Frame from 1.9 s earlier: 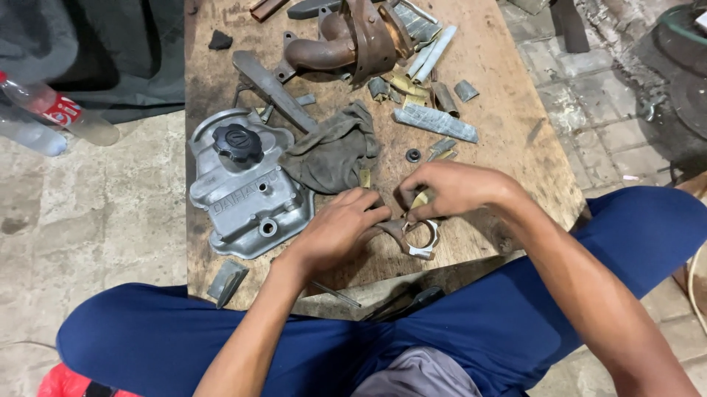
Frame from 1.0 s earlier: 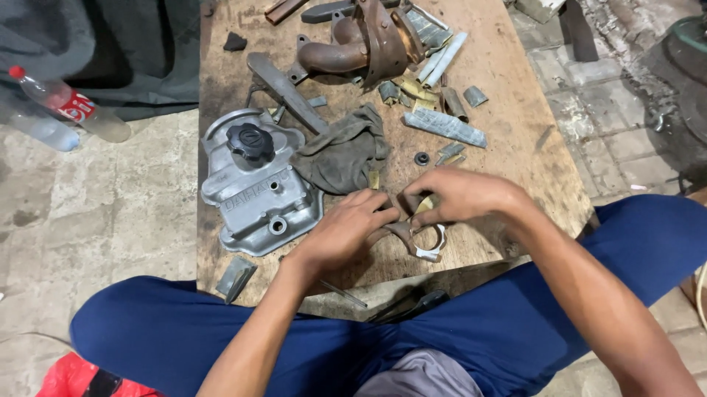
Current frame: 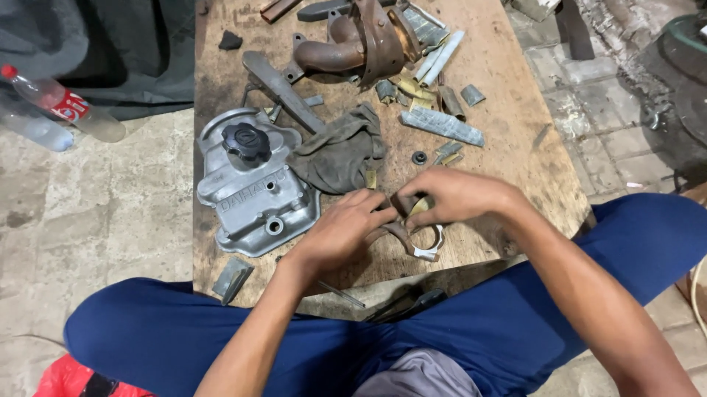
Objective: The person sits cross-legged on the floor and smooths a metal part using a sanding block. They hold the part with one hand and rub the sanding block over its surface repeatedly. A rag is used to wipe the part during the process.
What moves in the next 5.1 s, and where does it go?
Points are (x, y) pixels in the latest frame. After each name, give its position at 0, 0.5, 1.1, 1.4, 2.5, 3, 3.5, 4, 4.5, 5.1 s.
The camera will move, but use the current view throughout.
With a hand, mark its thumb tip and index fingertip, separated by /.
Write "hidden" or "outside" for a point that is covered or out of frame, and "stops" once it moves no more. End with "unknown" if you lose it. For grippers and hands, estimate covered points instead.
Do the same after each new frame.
right hand: (410, 228)/(400, 217) (416, 221)/(404, 214) (409, 225)/(411, 217) (411, 227)/(417, 214) (414, 228)/(419, 213) (405, 231)/(410, 216) (417, 223)/(412, 215) (412, 224)/(405, 219) (414, 227)/(411, 218) (406, 229)/(407, 226)

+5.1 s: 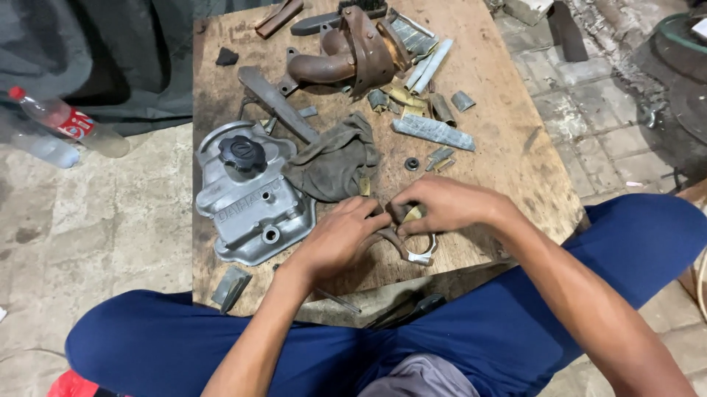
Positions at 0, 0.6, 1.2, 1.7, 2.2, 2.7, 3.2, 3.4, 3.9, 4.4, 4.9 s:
right hand: (401, 233)/(403, 229) (407, 228)/(399, 218) (404, 226)/(401, 221) (402, 235)/(405, 225) (393, 239)/(408, 230) (403, 232)/(416, 223) (401, 216)/(405, 213) (407, 226)/(402, 220) (409, 226)/(402, 212) (406, 227)/(399, 218) (402, 234)/(395, 219)

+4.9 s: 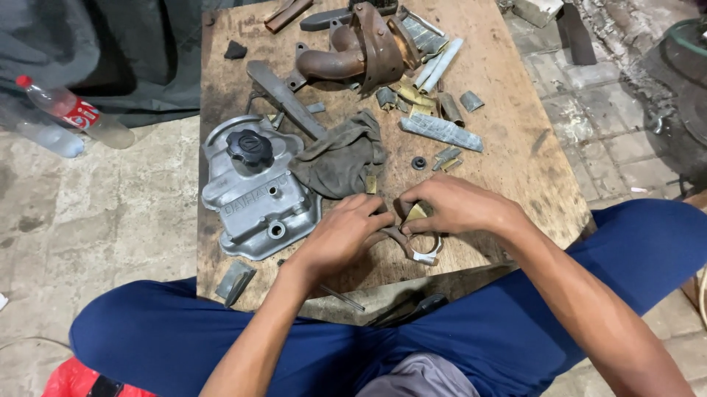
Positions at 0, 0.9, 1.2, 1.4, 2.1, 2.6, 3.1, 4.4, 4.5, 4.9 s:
right hand: (408, 233)/(402, 218) (416, 224)/(411, 214) (423, 224)/(407, 211) (413, 233)/(400, 218) (418, 235)/(407, 222) (413, 237)/(399, 218) (421, 234)/(411, 218) (412, 234)/(399, 220) (414, 229)/(406, 219) (414, 235)/(408, 217)

